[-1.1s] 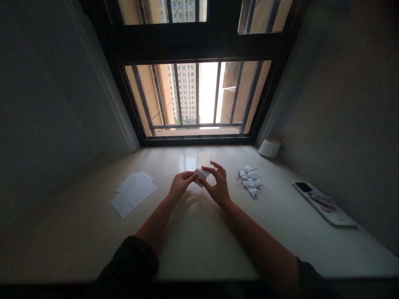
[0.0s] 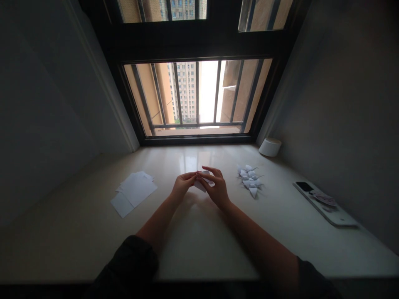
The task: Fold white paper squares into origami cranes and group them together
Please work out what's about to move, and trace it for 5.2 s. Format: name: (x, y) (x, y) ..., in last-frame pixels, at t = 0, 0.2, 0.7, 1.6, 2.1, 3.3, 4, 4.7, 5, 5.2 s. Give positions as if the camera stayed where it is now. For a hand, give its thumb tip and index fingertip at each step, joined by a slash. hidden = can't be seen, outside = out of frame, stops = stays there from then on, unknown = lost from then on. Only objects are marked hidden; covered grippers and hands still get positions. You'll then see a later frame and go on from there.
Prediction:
left hand: (199, 175)/(200, 173) (199, 175)/(201, 173) (197, 172)/(197, 171) (204, 178)/(202, 171) (200, 175)/(200, 172) (202, 177)/(202, 176) (203, 180)/(203, 179) stops
right hand: (200, 179)/(198, 173) (201, 178)/(200, 175) (204, 176)/(208, 171) (208, 174)/(208, 168) (206, 174)/(207, 166) (206, 174)/(206, 169) (207, 174)/(205, 171) (205, 178)/(204, 179) stops

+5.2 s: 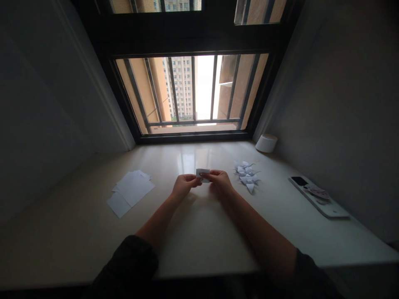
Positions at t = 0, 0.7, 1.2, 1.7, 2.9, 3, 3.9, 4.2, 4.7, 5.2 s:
folded white paper square: (203, 175) (202, 175) (204, 176) (197, 166) (195, 165) (194, 165) (198, 167) (199, 168) (199, 170) (196, 171)
left hand: (203, 178)/(202, 179) (202, 179)/(201, 179) (204, 181)/(203, 184) (198, 173)/(199, 175) (196, 171)/(196, 177) (196, 171)/(196, 177) (195, 171)/(196, 173) (197, 173)/(197, 174) (176, 160)/(177, 162) (196, 171)/(198, 175)
right hand: (202, 174)/(203, 176) (207, 169)/(206, 170) (209, 168)/(207, 172) (200, 174)/(200, 174) (199, 176)/(197, 176) (198, 176)/(197, 176) (197, 176)/(198, 179) (198, 176)/(198, 181) (197, 179)/(198, 183) (195, 181)/(194, 183)

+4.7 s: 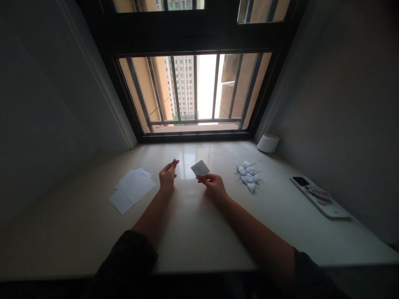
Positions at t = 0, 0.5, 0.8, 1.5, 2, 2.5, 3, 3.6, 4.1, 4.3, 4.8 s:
left hand: (177, 159)/(179, 161) (197, 170)/(199, 173) (199, 175)/(198, 175) (196, 168)/(194, 163) (199, 171)/(200, 165) (199, 173)/(198, 167) (194, 168)/(193, 174) stops
right hand: (199, 177)/(199, 181) (196, 179)/(196, 181) (203, 171)/(206, 170) (204, 171)/(204, 164) (205, 170)/(205, 164) (204, 172)/(203, 165) (200, 174)/(199, 171) (203, 171)/(203, 168) stops

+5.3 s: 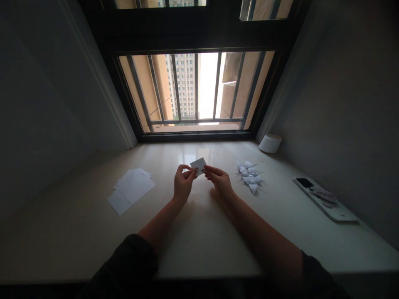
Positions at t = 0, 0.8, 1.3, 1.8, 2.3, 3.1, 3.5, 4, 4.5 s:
folded white paper square: (198, 167) (197, 167) (195, 167) (197, 168) (200, 168) (197, 172) (197, 175) (197, 168) (197, 169)
left hand: (197, 170)/(191, 170) (196, 169)/(188, 166) (200, 173)/(187, 167) (199, 171)/(192, 167) (200, 172)/(193, 169) (194, 172)/(190, 164) (195, 170)/(192, 164) (197, 169)/(197, 167) (199, 174)/(198, 167)

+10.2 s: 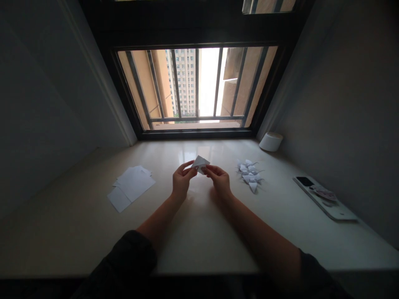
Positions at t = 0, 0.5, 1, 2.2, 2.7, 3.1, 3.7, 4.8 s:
left hand: (197, 168)/(194, 161) (196, 169)/(192, 162) (198, 170)/(194, 164) (202, 172)/(197, 162) (201, 171)/(201, 175) (200, 171)/(200, 173) (201, 171)/(201, 173) (205, 174)/(206, 177)
right hand: (205, 169)/(206, 166) (204, 168)/(204, 168) (204, 169)/(205, 169) (210, 166)/(215, 169) (208, 167)/(213, 168) (204, 171)/(207, 164) (208, 169)/(208, 162) (205, 169)/(205, 174)

